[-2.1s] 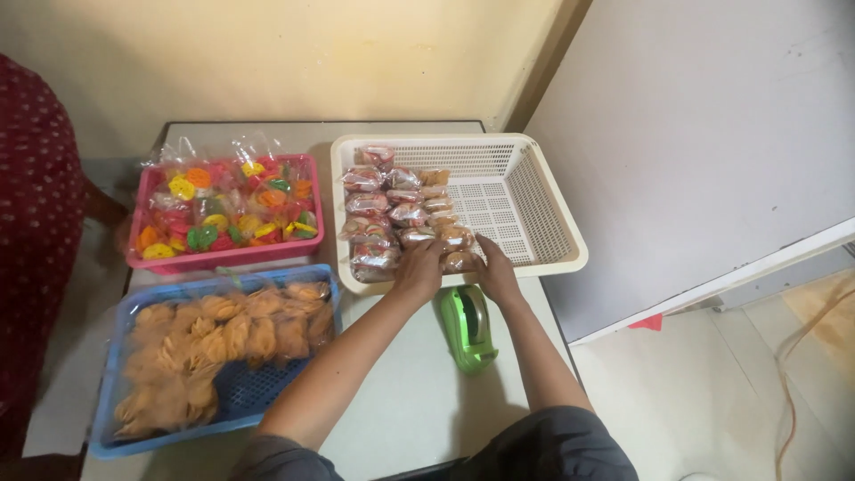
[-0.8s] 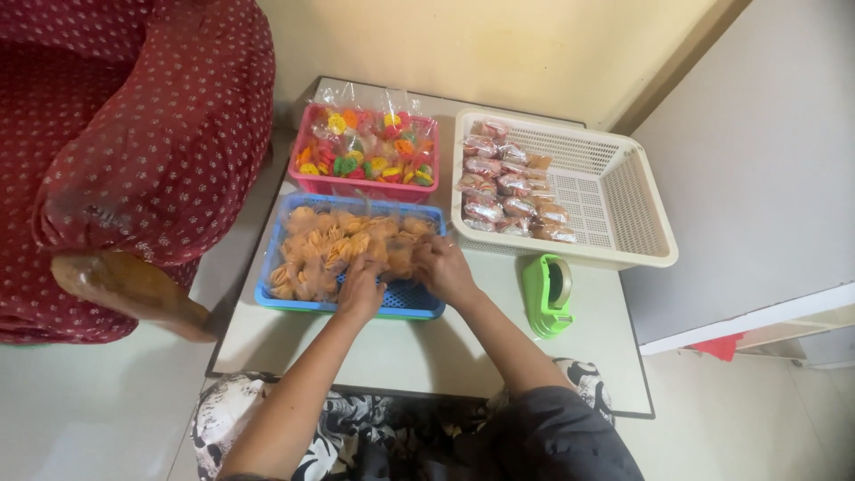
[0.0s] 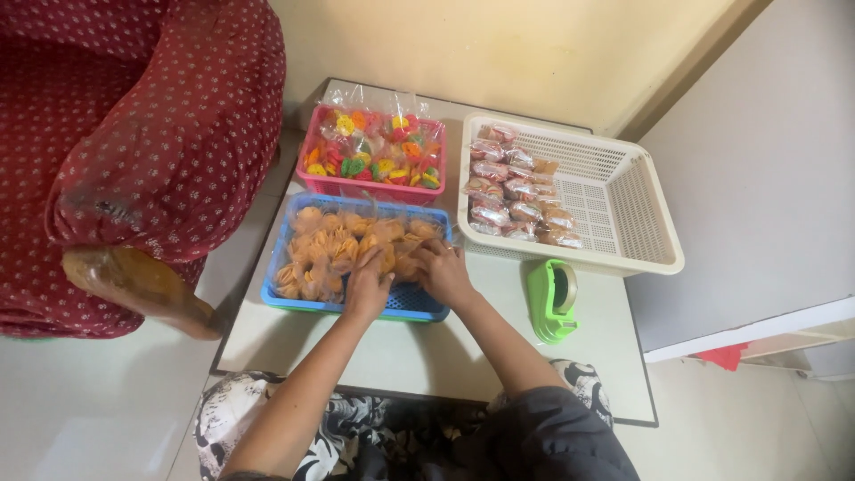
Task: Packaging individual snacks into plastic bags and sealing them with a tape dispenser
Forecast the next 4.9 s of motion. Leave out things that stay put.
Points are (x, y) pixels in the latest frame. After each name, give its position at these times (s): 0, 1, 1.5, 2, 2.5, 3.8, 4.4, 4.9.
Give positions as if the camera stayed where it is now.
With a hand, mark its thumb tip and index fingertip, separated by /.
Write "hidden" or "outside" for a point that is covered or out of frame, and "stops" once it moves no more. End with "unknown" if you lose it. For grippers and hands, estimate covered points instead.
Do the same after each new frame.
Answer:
clear bag of orange-brown snacks: (406, 263) (470, 290) (495, 325) (496, 333) (497, 332) (499, 340) (494, 345) (493, 344)
left hand: (392, 276)/(384, 252) (457, 279)/(458, 259) (484, 319)/(480, 315) (489, 321)/(485, 323) (488, 319)/(484, 323) (484, 335)/(480, 339) (478, 344)/(476, 352) (470, 347)/(469, 350)
right hand: (419, 275)/(413, 259) (491, 275)/(487, 276) (521, 318)/(520, 315) (521, 324)/(523, 323) (514, 337)/(524, 321) (523, 336)/(529, 327) (518, 350)/(514, 338) (513, 353)/(514, 341)

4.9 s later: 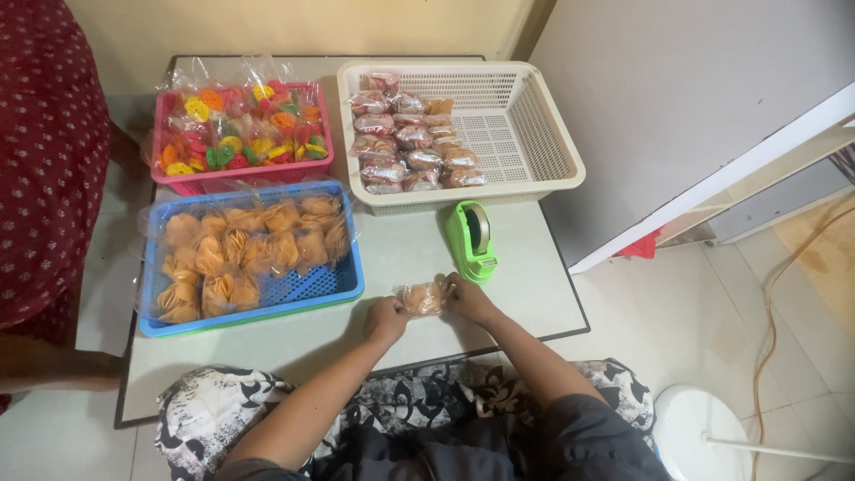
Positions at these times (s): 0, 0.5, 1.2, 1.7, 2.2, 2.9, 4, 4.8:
left hand: (401, 309)/(402, 312) (409, 297)/(408, 295) (402, 300)/(402, 299) (405, 301)/(404, 293) (411, 291)/(411, 289) (416, 301)/(412, 291) (416, 290)/(414, 291) (426, 287)/(424, 281)
right hand: (444, 303)/(443, 290) (449, 298)/(446, 284) (438, 283)/(440, 268) (432, 283)/(425, 267) (428, 281)/(424, 277) (436, 288)/(431, 283) (435, 290)/(437, 280) (431, 297)/(433, 292)

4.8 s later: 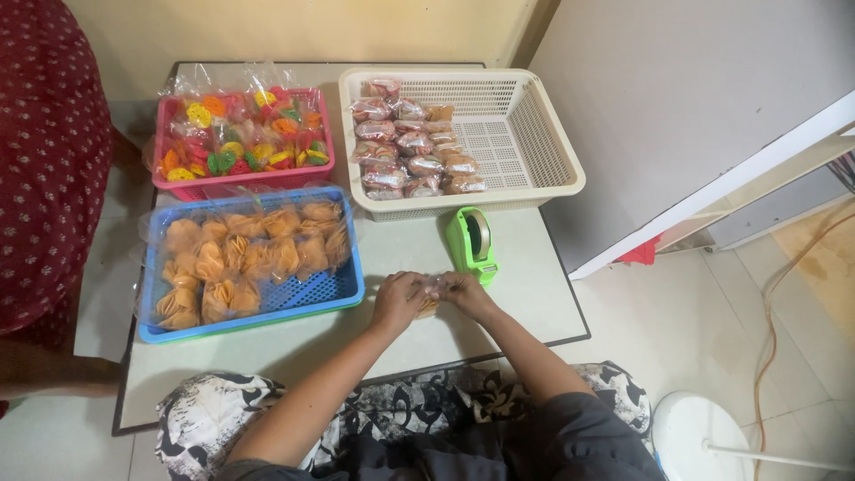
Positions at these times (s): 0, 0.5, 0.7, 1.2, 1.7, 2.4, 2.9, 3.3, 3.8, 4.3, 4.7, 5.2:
left hand: (426, 289)/(424, 284) (417, 287)/(416, 266) (420, 287)/(421, 269) (423, 290)/(421, 266) (422, 298)/(418, 292) (420, 292)/(420, 281) (416, 295)/(419, 288) (412, 293)/(416, 287) (417, 296)/(414, 294) (416, 302)/(412, 302) (419, 311)/(416, 306) (426, 297)/(429, 281)
right hand: (431, 299)/(433, 294) (434, 285)/(441, 276) (437, 285)/(438, 279) (426, 302)/(428, 292) (431, 297)/(434, 288) (432, 291)/(431, 281) (428, 293)/(430, 281) (431, 289)/(427, 282) (429, 293)/(432, 291) (430, 305)/(435, 303) (428, 319)/(421, 289) (424, 294)/(423, 285)

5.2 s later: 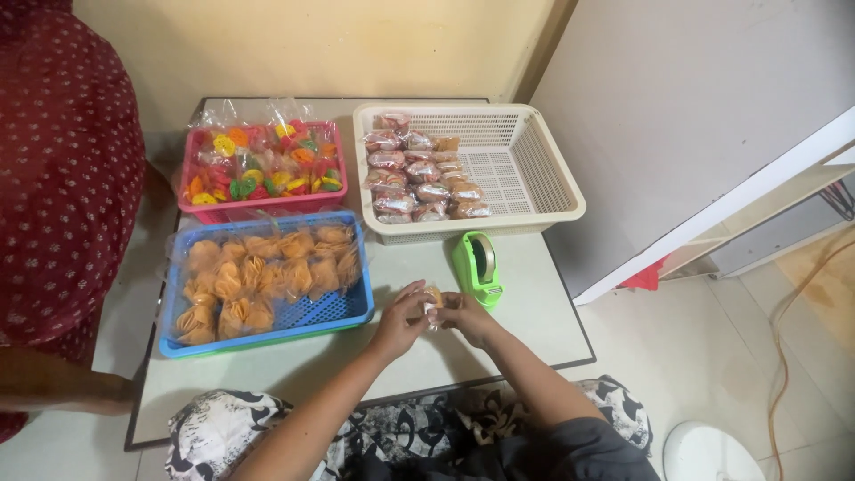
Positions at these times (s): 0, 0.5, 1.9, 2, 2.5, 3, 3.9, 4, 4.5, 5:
clear bag of orange-brown snacks: (430, 306) (429, 310) (411, 294) (411, 295) (410, 296) (411, 297) (417, 301) (416, 302) (415, 307) (424, 312)
strip of clear tape: hidden hidden (494, 291) (496, 290) (493, 294) (492, 306) (424, 298) (422, 299) hidden hidden
left hand: (432, 318)/(434, 302) (430, 320)/(435, 300) (415, 310)/(423, 286) (414, 308)/(421, 285) (414, 309)/(420, 286) (416, 309)/(423, 286) (416, 316)/(431, 289) (416, 314)/(430, 288) (414, 316)/(433, 294) (423, 305)/(433, 284)
right hand: (429, 316)/(428, 307) (424, 313)/(428, 313) (496, 289)/(496, 293) (495, 292)/(495, 297) (494, 297)/(497, 302) (490, 321)/(486, 314) (423, 310)/(427, 259) (423, 310)/(428, 259) (422, 311)/(427, 265) (422, 308)/(428, 275)

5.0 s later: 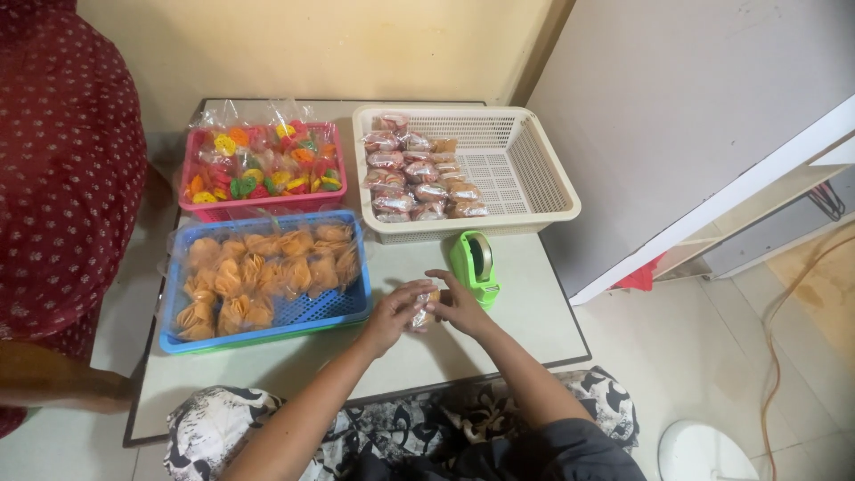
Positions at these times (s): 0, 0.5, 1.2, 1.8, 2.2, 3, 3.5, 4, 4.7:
clear bag of orange-brown snacks: (423, 310) (409, 295) (416, 306) (436, 304) (471, 261) (493, 213) (484, 218) (472, 212) (467, 205)
left hand: (423, 303)/(433, 282) (415, 301)/(402, 266) (422, 316)/(415, 300) (434, 314)/(430, 296) (467, 272)/(466, 252) (483, 217)/(484, 213) (481, 203)/(487, 204) (461, 196)/(469, 192) (372, 291)/(379, 283)
right hand: (422, 306)/(427, 274) (412, 316)/(421, 278) (426, 326)/(416, 296) (449, 315)/(439, 293) (484, 268)/(475, 247) (499, 224)/(489, 211) (492, 236)/(483, 226) (490, 207)/(486, 201) (419, 253)/(412, 243)

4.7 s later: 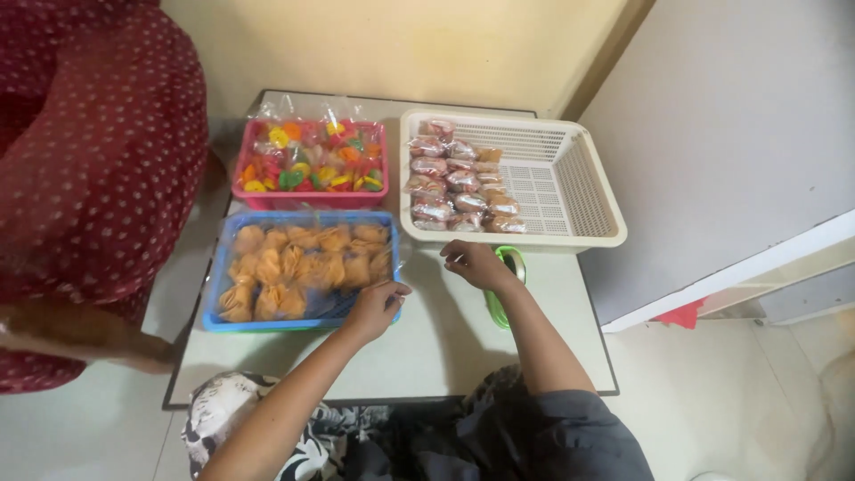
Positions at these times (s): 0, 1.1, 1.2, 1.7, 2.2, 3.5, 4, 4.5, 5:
clear bag of orange-brown snacks: (269, 303) (269, 303) (269, 303) (261, 299) (257, 287) (380, 298) (436, 324) (451, 327) (451, 328)
clear bag of orange-brown snacks: (293, 303) (293, 303) (293, 303) (293, 303) (293, 303) (376, 311) (369, 300) stops
left hand: (400, 301)/(408, 294) (321, 293)/(323, 289) (318, 291)/(321, 293) (277, 300)/(275, 265) (267, 301)/(270, 271) (389, 295)/(396, 267) (432, 313)/(436, 285) (439, 323)/(438, 314) (438, 323)/(432, 323)
right hand: (451, 268)/(444, 258) (402, 257)/(396, 248) (405, 257)/(398, 249) (406, 258)/(400, 250) (330, 322)/(318, 301) (403, 297)/(396, 267) (449, 311)/(450, 309) (466, 317)/(467, 312) (472, 314)/(471, 311)

